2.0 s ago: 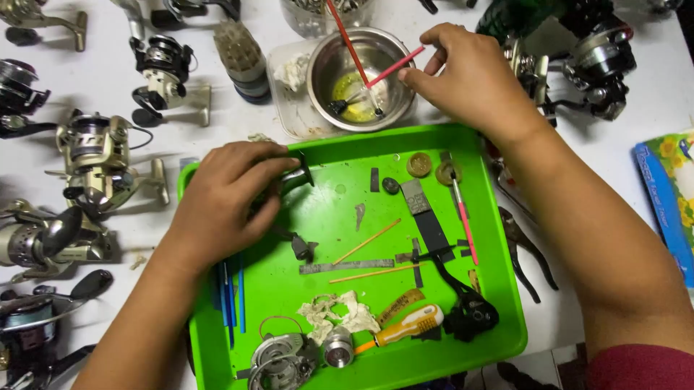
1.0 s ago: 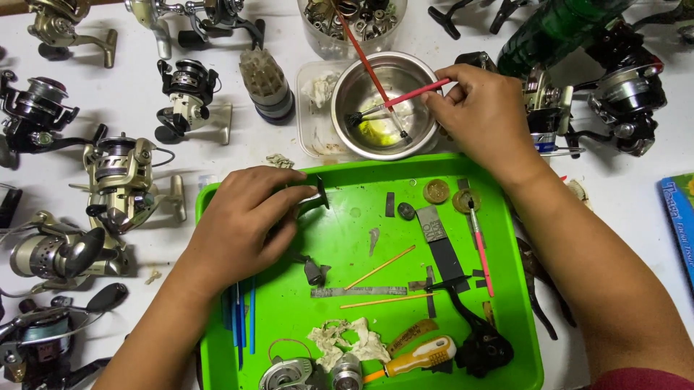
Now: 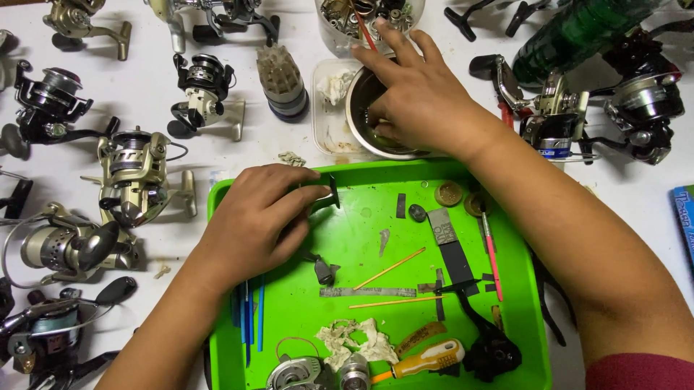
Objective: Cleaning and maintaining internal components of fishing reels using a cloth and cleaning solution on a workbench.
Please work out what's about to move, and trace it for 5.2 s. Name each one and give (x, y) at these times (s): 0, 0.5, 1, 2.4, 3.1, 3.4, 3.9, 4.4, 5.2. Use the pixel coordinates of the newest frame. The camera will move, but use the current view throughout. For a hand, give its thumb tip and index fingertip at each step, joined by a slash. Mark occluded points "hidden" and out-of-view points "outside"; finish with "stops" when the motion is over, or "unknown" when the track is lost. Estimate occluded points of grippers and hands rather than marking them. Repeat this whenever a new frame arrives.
crumpled stained white cloth: (357, 341) (357, 341) (357, 341) (357, 341) (357, 341) (357, 341) (349, 343) (353, 297) (359, 245)
tiny metal reel part: hidden hidden hidden (313, 80) (311, 77) (299, 70) (351, 199) (364, 239) (373, 246)
left hand: (303, 214)/(324, 191) (300, 213)/(323, 191) (307, 173)/(323, 146) (306, 81)/(305, 46) (303, 82)/(300, 45) (295, 71)/(287, 39) (340, 196)/(348, 160) (359, 241)/(360, 207) (367, 252)/(375, 225)
right hand: (377, 135)/(377, 124) (386, 111)/(388, 107) (390, 110)/(384, 96) (342, 86)/(340, 68) (341, 79)/(342, 76) (356, 68)/(347, 54) (378, 354)/(391, 351) (379, 306)/(372, 303) (383, 237)/(369, 246)

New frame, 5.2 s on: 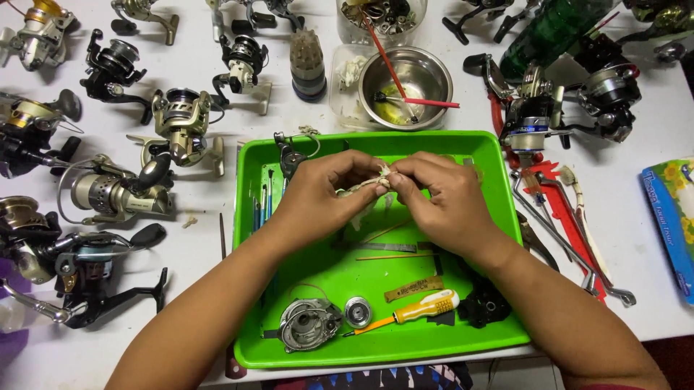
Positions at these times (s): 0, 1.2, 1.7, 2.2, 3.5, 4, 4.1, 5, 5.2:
crumpled stained white cloth: (371, 186) (365, 192) (365, 183) (346, 170) (373, 137) (369, 146) (372, 152) (377, 144) (371, 150)
tiny metal reel part: (384, 181) hidden hidden hidden (355, 99) hidden hidden hidden hidden
left hand: (379, 189)/(385, 166) (381, 194)/(379, 171) (374, 187)/(376, 178) (361, 171)/(356, 161) (349, 93)/(368, 112) (372, 130)/(375, 115) (376, 134)/(378, 114) (380, 139)/(375, 126) (379, 141)/(377, 125)
right hand: (393, 170)/(381, 179) (390, 181)/(384, 180) (390, 177)/(389, 166) (366, 152)/(358, 151) (398, 120)/(386, 108) (381, 128)/(378, 117) stops

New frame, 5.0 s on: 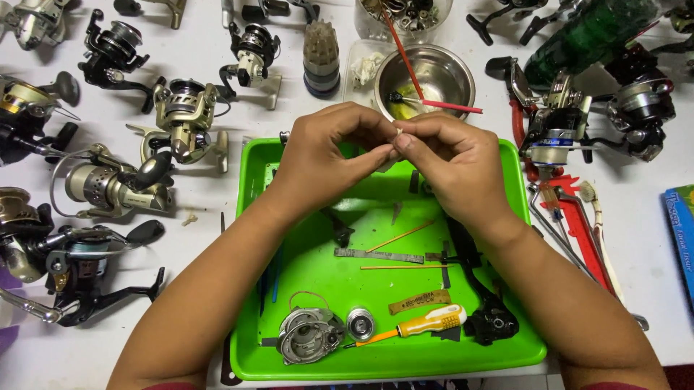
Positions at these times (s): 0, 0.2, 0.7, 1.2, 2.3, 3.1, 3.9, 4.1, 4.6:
crumpled stained white cloth: (393, 152) (386, 157) (393, 164) (388, 160) (391, 166) (390, 163) (390, 165) (396, 181) (409, 161)
tiny metal reel part: hidden hidden hidden hidden hidden (383, 117) (388, 135) (390, 140) (381, 126)
left hand: (397, 147)/(393, 133) (396, 149)/(395, 131) (392, 147)/(398, 136) (383, 134)/(392, 127) (392, 133)/(399, 118) (376, 120)/(382, 110) (380, 129)/(392, 132) (379, 139)/(388, 146) (369, 133)/(377, 139)
right hand: (396, 139)/(397, 127) (401, 136)/(396, 122) (406, 139)/(402, 127) (395, 141)/(405, 123) (403, 132)/(401, 115) (410, 139)/(404, 123) (396, 129)/(392, 122) (397, 142)/(389, 131) (422, 125)/(416, 107)

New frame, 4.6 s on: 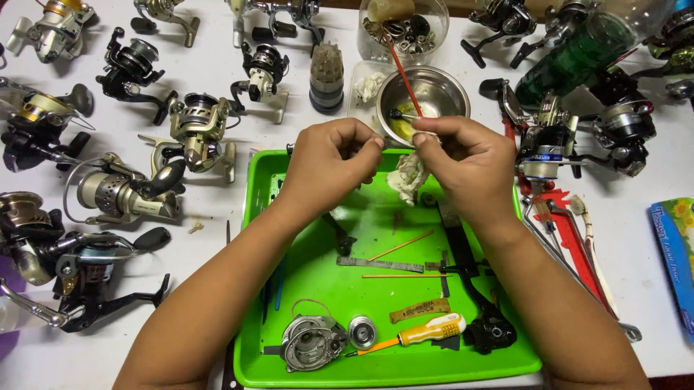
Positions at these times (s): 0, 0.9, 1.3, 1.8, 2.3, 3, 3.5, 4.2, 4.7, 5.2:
crumpled stained white cloth: (410, 173) (395, 182) (391, 178) (395, 172) (391, 182) (401, 166) (414, 169) (409, 173) (392, 167) (401, 173)
left hand: (373, 146)/(381, 152) (384, 145)/(391, 153) (389, 136)/(394, 136) (383, 139)/(388, 149) (385, 146)/(385, 151) (391, 146)/(393, 150) (410, 176)/(410, 175) (404, 162)/(402, 164) (385, 142)/(387, 147) (394, 151)/(398, 150)
right hand: (423, 139)/(417, 123) (401, 148)/(396, 143) (403, 142)/(399, 141) (400, 151)/(398, 131) (404, 145)/(394, 142) (411, 148)/(407, 131) (413, 144)/(412, 130) (417, 138)/(410, 124) (399, 151)/(403, 133) (414, 137)/(404, 131)

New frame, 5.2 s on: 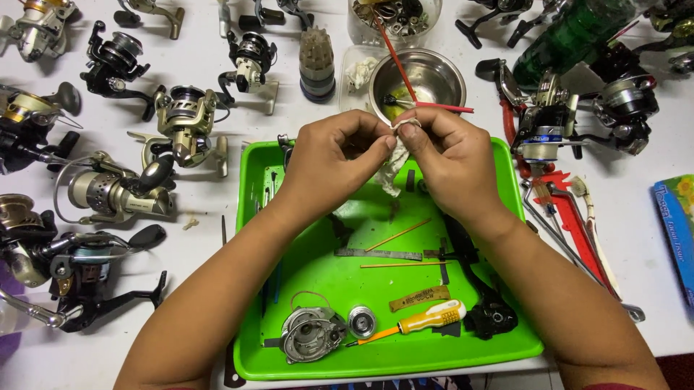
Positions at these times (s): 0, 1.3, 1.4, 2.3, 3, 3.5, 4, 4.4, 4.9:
crumpled stained white cloth: (395, 160) (395, 155) (388, 152) (395, 173) (392, 169) (401, 177) (406, 204) (384, 314) (384, 314)
tiny metal reel part: hidden hidden hidden (392, 129) (390, 132) (396, 137) (393, 135) (391, 133) (399, 144)
left hand: (387, 138)/(390, 137) (392, 134)/(400, 128) (385, 129)/(394, 122) (385, 132)/(392, 136) (384, 133)/(390, 142) (388, 143)/(393, 141) (352, 111)/(355, 128) (389, 136)/(384, 138) (394, 143)/(393, 145)
right hand: (407, 123)/(396, 117) (397, 136)/(401, 122) (392, 136)/(394, 124) (406, 124)/(393, 119) (392, 136)/(391, 126) (409, 129)/(403, 122) (409, 164)/(401, 151) (411, 276)/(396, 279) (489, 205)/(490, 205)

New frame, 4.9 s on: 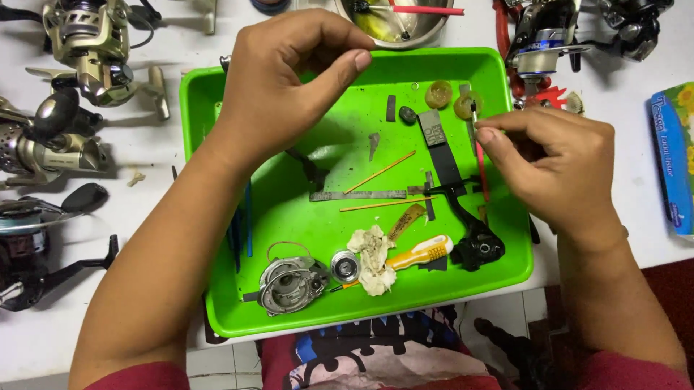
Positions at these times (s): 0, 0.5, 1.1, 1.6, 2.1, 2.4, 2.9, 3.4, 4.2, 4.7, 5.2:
tiny metal reel part: (372, 52) (372, 60) (387, 68) (340, 52) (341, 53) (344, 58) (345, 60) (351, 68) (341, 48) (347, 55) (346, 56)
small gray sandpaper scrap: (416, 191) (416, 191) (416, 191) (416, 191) (406, 186) (399, 190) (418, 144) (406, 166) (347, 29) (346, 32) (345, 38)
thin wooden stick: (387, 204) (387, 204) (387, 204) (377, 204) (371, 204) stops
left hand: (365, 52)/(365, 54) (367, 61)/(369, 56) (381, 69)/(386, 60) (335, 52)/(338, 49) (336, 53)/(339, 50) (339, 58)/(342, 53) (340, 60)/(343, 57) (346, 72)/(347, 64) (337, 55)/(337, 41) (345, 62)/(346, 51) (335, 63)/(340, 44)
right hand: (480, 128)/(481, 128) (475, 144)/(471, 142) (428, 224)/(427, 205) (428, 218)/(432, 214) (408, 198)/(406, 181) (403, 194)/(409, 191) (425, 157)/(414, 133) (417, 177)/(419, 174) (357, 38)/(356, 7) (348, 55)/(352, 16) (356, 61)/(353, 56)

